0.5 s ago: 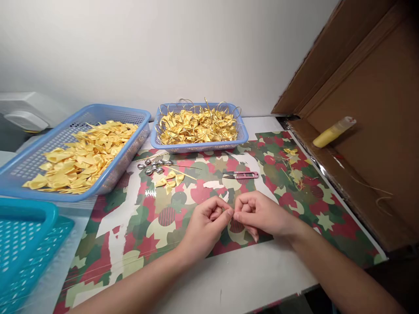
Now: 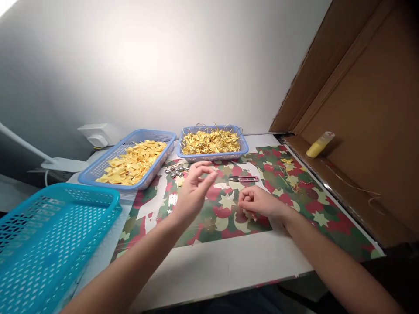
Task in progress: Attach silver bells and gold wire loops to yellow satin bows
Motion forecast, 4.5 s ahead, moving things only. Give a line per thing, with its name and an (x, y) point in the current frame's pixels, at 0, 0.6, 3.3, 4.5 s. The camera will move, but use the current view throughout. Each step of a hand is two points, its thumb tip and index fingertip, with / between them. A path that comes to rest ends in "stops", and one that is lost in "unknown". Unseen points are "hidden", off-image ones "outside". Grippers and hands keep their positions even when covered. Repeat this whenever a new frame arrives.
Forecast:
left hand: (215, 172)/(214, 179) (107, 224)/(106, 230) (145, 259)/(147, 227) (141, 273)/(135, 235)
right hand: (238, 207)/(243, 208) (255, 187)/(261, 189) unknown

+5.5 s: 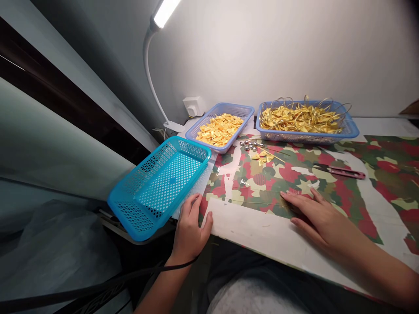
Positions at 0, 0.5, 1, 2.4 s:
left hand: (208, 211)/(204, 194) (203, 231)/(203, 211) (223, 220)/(223, 199) (223, 206)/(219, 187)

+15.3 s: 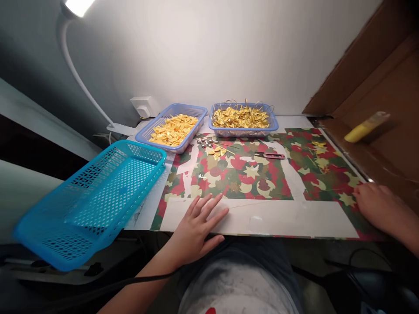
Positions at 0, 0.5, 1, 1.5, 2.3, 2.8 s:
thin gold thread: (268, 201) (264, 203) (261, 203) (258, 203) hidden hidden
left hand: (217, 232)/(226, 210) (207, 237)/(215, 211) (194, 236)/(202, 212) (178, 234)/(182, 211) (360, 151)/(347, 172) (351, 96)/(317, 121)

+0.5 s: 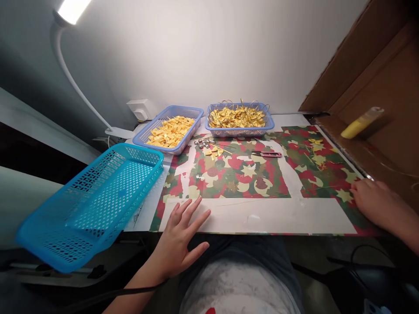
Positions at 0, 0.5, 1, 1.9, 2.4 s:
left hand: (205, 237)/(213, 210) (193, 236)/(200, 211) (177, 234)/(181, 211) (352, 147)/(340, 168) (337, 93)/(308, 118)

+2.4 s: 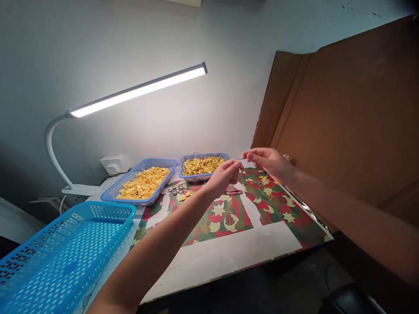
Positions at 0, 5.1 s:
left hand: (244, 161)/(239, 171) (221, 247)/(227, 222)

